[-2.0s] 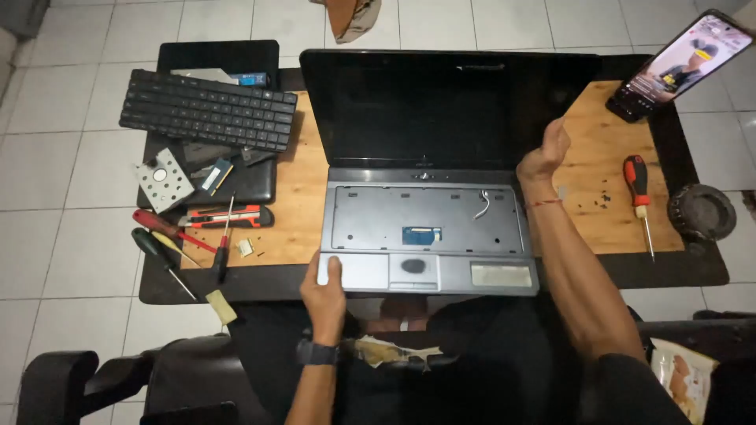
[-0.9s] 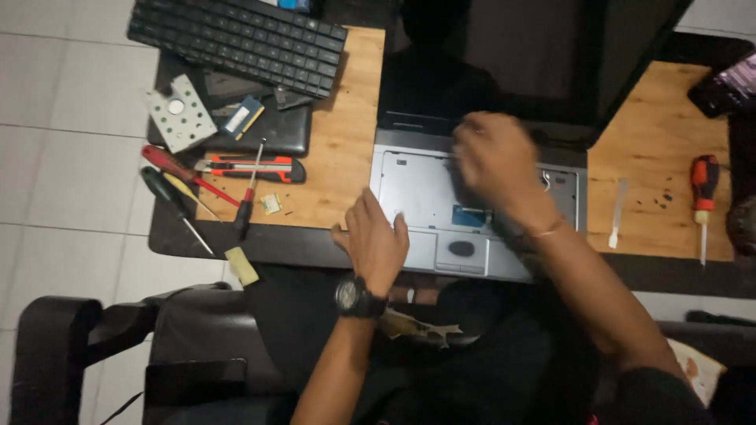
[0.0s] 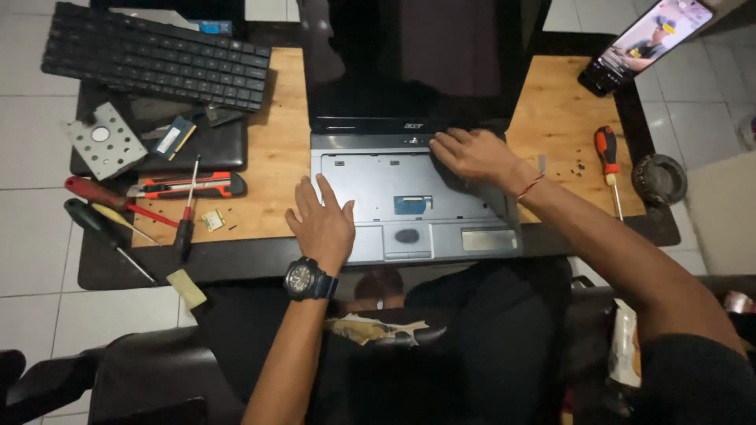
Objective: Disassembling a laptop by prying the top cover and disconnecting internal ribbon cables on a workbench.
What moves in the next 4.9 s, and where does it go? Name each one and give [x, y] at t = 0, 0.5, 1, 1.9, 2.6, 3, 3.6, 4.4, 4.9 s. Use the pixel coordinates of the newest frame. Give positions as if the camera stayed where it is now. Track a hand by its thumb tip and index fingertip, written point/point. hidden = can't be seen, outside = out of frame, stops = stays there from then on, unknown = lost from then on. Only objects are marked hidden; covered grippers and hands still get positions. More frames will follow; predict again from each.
left hand: [350, 203]/[319, 179] [354, 205]/[322, 181] [422, 161]/[414, 132] [431, 153]/[430, 144] [453, 153]/[454, 144] [453, 153]/[454, 146] [456, 155]/[454, 146] [461, 159]/[458, 155] [459, 152]/[457, 157]
right hand: [442, 153]/[434, 145] [440, 154]/[435, 144] [436, 158]/[435, 150] [465, 152]/[470, 136] [483, 146]/[483, 139] [500, 157]/[498, 142] [495, 155]/[499, 140] [489, 153]/[489, 142] [485, 153]/[485, 138]

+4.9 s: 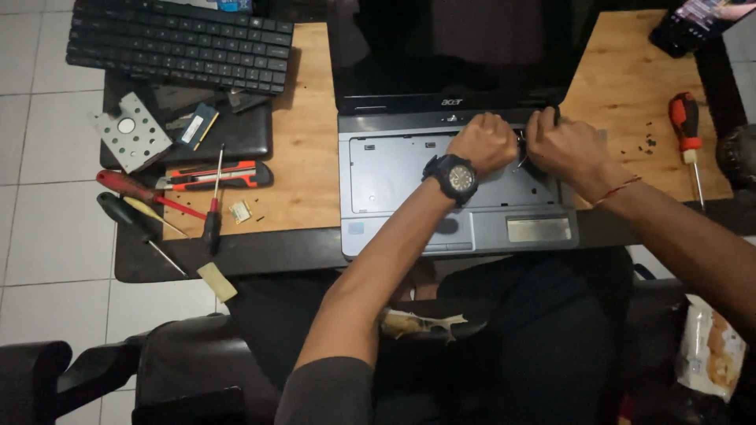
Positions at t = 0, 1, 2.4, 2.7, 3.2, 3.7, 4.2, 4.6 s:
Acer laptop with keyboard removed: [452, 119] [450, 118] [453, 109] [453, 105] [442, 115] [432, 114] [427, 114] [421, 103]
left hand: [504, 132]/[502, 138] [508, 134]/[509, 136] [418, 139]/[417, 132] [385, 139]/[359, 116] [356, 163]/[342, 157] [351, 190]/[330, 151] [350, 187]/[331, 146] [346, 178]/[327, 141]
right hand: [536, 132]/[537, 114] [515, 137]/[515, 115] [431, 138]/[417, 116] [429, 126]/[419, 117] [388, 135]/[383, 115] [387, 124]/[377, 111] [385, 117]/[378, 109] [369, 115]/[369, 107]

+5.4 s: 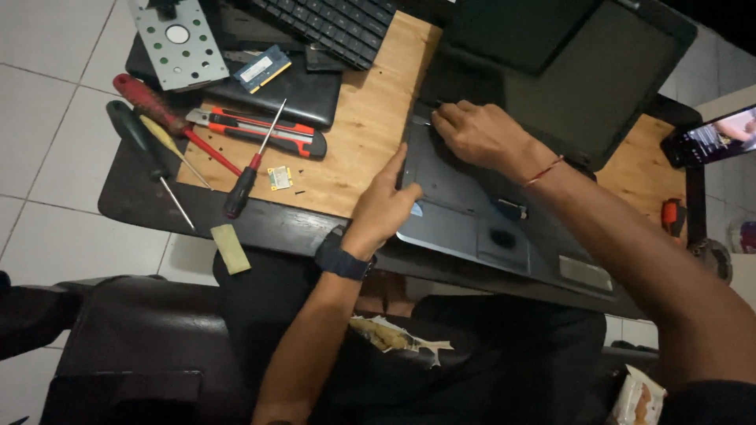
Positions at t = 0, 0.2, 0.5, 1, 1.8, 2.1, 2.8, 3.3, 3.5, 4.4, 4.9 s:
Acer laptop with keyboard removed: [514, 142] [511, 141] [510, 142] [514, 151] [533, 156] [539, 152] [590, 141] [572, 88] [567, 70] [549, 48] [547, 58]
left hand: [419, 193]/[402, 144] [425, 197]/[400, 148] [433, 211]/[406, 163] [443, 213]/[418, 181] [430, 120]/[428, 96] [429, 126]/[427, 85] [494, 178]/[475, 133] [455, 70]/[443, 84] [456, 48]/[438, 74] [431, 42]/[415, 50] [444, 38]/[417, 56]
right hand: [445, 128]/[435, 121] [438, 132]/[425, 114] [427, 142]/[409, 116] [568, 206]/[588, 195] [597, 265]/[614, 240] [616, 267]/[651, 232] [683, 207]/[694, 172] [709, 93]/[709, 71] [716, 76]/[720, 50] [654, 107]/[627, 100] [654, 110]/[623, 102]

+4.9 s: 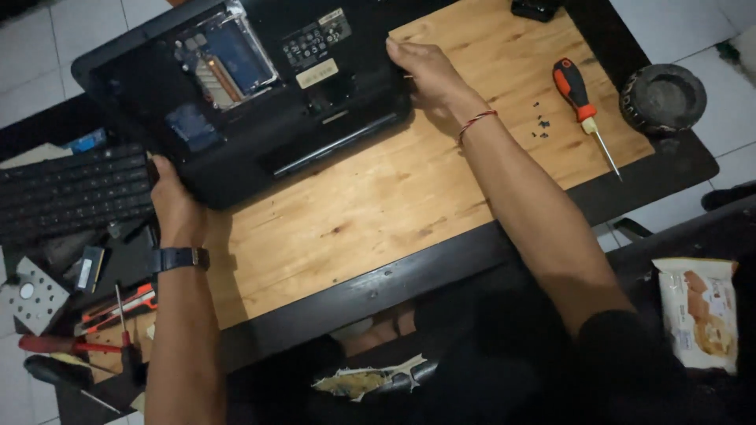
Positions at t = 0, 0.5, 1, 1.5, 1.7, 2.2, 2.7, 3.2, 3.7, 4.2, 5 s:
Acer laptop with keyboard removed: [254, 89] [253, 91] [255, 94] [247, 97] [271, 110] [300, 112] [294, 116] [285, 103] [297, 134] [287, 146] [298, 122]
left hand: [155, 156]/[183, 163] [173, 177]/[191, 171] [185, 185]/[178, 171] [179, 192]/[175, 179] [184, 198]/[181, 191] [221, 197]/[198, 164] [221, 191]/[197, 167] [212, 198]/[194, 173] [210, 196]/[194, 171] [204, 197]/[185, 175] [210, 188]/[199, 173]
right hand: [386, 45]/[371, 50] [432, 81]/[429, 72] [414, 102]/[413, 86] [404, 114]/[408, 92] [396, 114]/[401, 92] [408, 106]/[410, 89] [398, 109]/[397, 95] [407, 108]/[410, 92] [407, 108]/[409, 92] [399, 116]/[401, 94] [404, 114]/[403, 93]

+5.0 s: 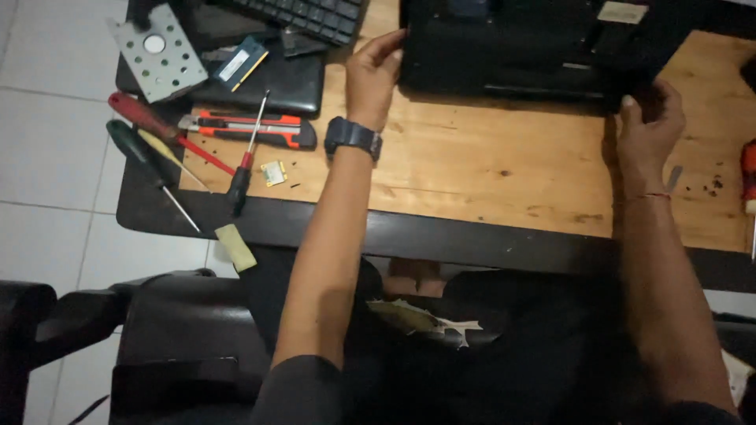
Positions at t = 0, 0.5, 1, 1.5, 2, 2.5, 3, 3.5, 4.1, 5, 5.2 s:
Acer laptop with keyboard removed: [543, 41] [543, 18] outside outside [575, 71] [541, 96] [534, 92] [537, 94] [538, 94] [531, 88] [533, 90]
left hand: [400, 52]/[405, 30] [398, 57]/[412, 36] [401, 60]/[414, 36] [391, 36]/[415, 38] outside outside outside outside [418, 123]/[403, 110] [418, 117]/[405, 100] [419, 113]/[404, 106]
right hand: [632, 96]/[651, 76] outside/[719, 12] outside outside [553, 165]/[592, 143] [512, 247]/[526, 238] [490, 236]/[500, 235] [478, 246]/[498, 233] [483, 202]/[493, 186] stops

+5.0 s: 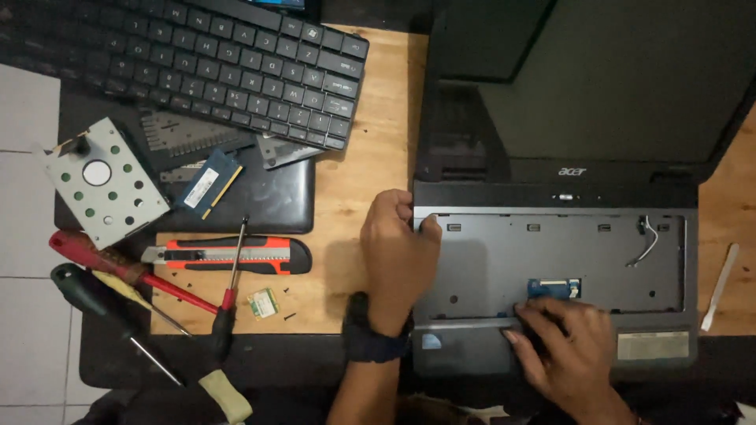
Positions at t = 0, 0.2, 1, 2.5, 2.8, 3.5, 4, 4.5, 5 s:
Acer laptop with keyboard removed: [567, 194] [569, 193] [577, 202] [568, 205] [566, 201] [565, 204] [562, 208] stops
left hand: [427, 222]/[410, 204] [427, 220]/[408, 203] [438, 233]/[409, 207] [435, 239]/[410, 202] stops
right hand: [510, 331]/[520, 308] [509, 329]/[520, 309] [517, 312]/[521, 299] [514, 212]/[509, 199] [490, 213]/[479, 198] [481, 214]/[468, 201] [457, 217]/[442, 199] [451, 211]/[440, 197] [446, 211]/[435, 199]

